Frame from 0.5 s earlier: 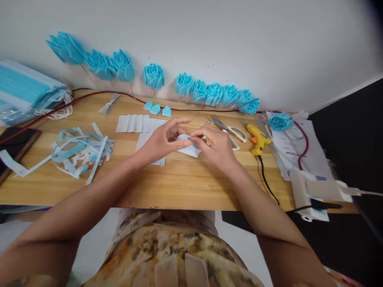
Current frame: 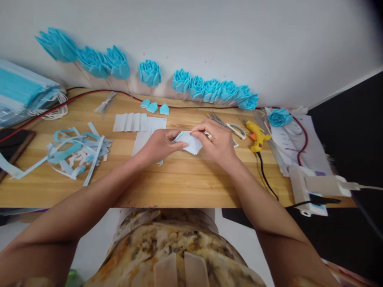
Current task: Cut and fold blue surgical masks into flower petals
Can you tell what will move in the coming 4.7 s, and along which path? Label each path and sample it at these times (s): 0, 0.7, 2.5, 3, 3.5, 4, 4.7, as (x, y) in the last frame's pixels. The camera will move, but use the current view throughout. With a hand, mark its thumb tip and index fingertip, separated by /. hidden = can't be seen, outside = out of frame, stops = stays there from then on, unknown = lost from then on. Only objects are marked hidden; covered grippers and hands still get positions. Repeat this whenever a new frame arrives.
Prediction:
stack of folded mask pieces: (189, 142) (183, 134) (183, 142) (184, 141) stops
left hand: (187, 144)/(181, 146) (184, 128)/(180, 130) (184, 160)/(184, 163) (184, 162)/(187, 157) (184, 162)/(183, 160) (182, 144)/(179, 123) (178, 144)/(181, 139)

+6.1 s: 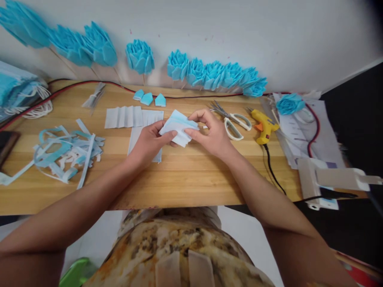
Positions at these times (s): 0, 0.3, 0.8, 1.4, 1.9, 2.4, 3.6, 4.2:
stack of folded mask pieces: (179, 128) (180, 130) (180, 136) (182, 135) (182, 138) (184, 141) (178, 133) (179, 133)
left hand: (179, 131)/(179, 131) (164, 115)/(180, 133) (174, 126)/(172, 137) (179, 129)/(177, 137) (178, 135)/(173, 141) (177, 129)/(176, 141) (178, 140)/(178, 119) (176, 136)/(178, 130)
right hand: (185, 131)/(188, 122) (188, 127)/(190, 127) (184, 132)/(185, 135) (187, 128)/(187, 129) (186, 130)/(185, 132) (189, 131)/(185, 134) (183, 140)/(181, 134) (180, 142)/(181, 118)

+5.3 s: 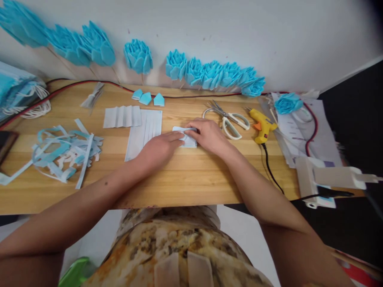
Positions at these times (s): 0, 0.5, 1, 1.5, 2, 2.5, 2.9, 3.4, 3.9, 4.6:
stack of folded mask pieces: (186, 137) (186, 137) (183, 138) (183, 138) (183, 138) (183, 138) (185, 139) (176, 126) stops
left hand: (176, 144)/(186, 144) (180, 157)/(182, 145) (176, 168)/(181, 156) (147, 150)/(150, 148) (134, 124)/(136, 128) (167, 135)/(170, 135) (176, 126)/(179, 117) (172, 127)/(173, 106) (175, 133)/(172, 108) (176, 133)/(175, 128)
right hand: (188, 131)/(183, 131) (192, 140)/(191, 137) (192, 141)/(190, 138) (194, 141)/(190, 137) (193, 141)/(190, 137) (197, 119)/(193, 118) (187, 136)/(184, 134) (181, 132)/(178, 121) (180, 134)/(175, 123) (178, 135)/(173, 125)

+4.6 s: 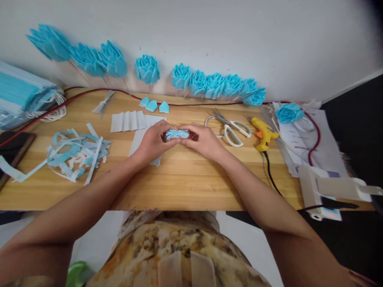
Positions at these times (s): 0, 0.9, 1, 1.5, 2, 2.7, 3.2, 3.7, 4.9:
stack of folded mask pieces: (177, 135) (182, 147) (182, 147) (184, 143) (181, 144) (184, 147) stops
pleated blue and white mask piece: (128, 121) (128, 121) (128, 121) (128, 121) (128, 121) (136, 115) (151, 112) (184, 131) (176, 139)
left hand: (179, 139)/(178, 134) (171, 126)/(172, 129) (178, 135)/(182, 138) (182, 146)/(183, 148) (177, 153)/(177, 157) (140, 121)/(137, 121) (143, 103)/(139, 114) (166, 116)/(166, 139) (175, 126)/(183, 129)
right hand: (180, 141)/(176, 132) (183, 138)/(185, 141) (182, 137)/(182, 140) (191, 133)/(188, 134) (189, 147)/(187, 143) (189, 147)/(187, 143) (195, 124)/(192, 112) (187, 126)/(188, 124) (181, 132)/(182, 133)

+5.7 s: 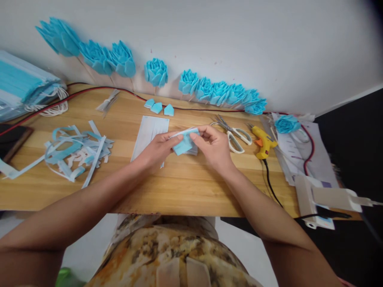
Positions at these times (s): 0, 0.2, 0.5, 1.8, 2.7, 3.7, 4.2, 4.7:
pleated blue and white mask piece: (185, 141) (186, 139) (187, 143) (189, 146) (189, 138) (189, 141) (195, 138) (195, 138)
left hand: (187, 135)/(194, 135) (187, 134)/(194, 134) (190, 139)/(196, 140) (186, 141)/(184, 142) (187, 139)/(184, 136) (185, 138)/(180, 142) (186, 142)/(182, 147) (187, 143)/(182, 149)
right hand: (191, 134)/(191, 132) (195, 132)/(198, 118) (191, 134)/(189, 137) (189, 138)/(187, 142) (190, 140)/(187, 128) (189, 142)/(187, 121) (202, 126)/(200, 129) (202, 125)/(201, 128)

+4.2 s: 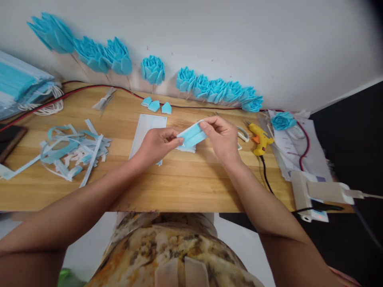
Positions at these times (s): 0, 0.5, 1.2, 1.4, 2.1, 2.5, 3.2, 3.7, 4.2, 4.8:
pleated blue and white mask piece: (193, 135) (193, 135) (186, 146) (189, 141) (183, 132) (181, 131) (183, 135) (183, 135) (178, 130) (167, 116)
left hand: (184, 140)/(180, 145) (184, 140)/(180, 146) (187, 142)/(182, 145) (186, 139)/(180, 145) (180, 129)/(172, 137) (182, 128)/(177, 129) (182, 139)/(173, 143) (187, 141)/(184, 131) (185, 134)/(180, 134) (176, 121)/(171, 120)
right hand: (200, 123)/(197, 126) (199, 122)/(199, 125) (187, 136)/(185, 142) (183, 140)/(183, 127) (190, 136)/(188, 116) (188, 136)/(185, 119) (184, 139)/(182, 121) (191, 132)/(188, 120) (184, 140)/(179, 123) (232, 131)/(228, 127)

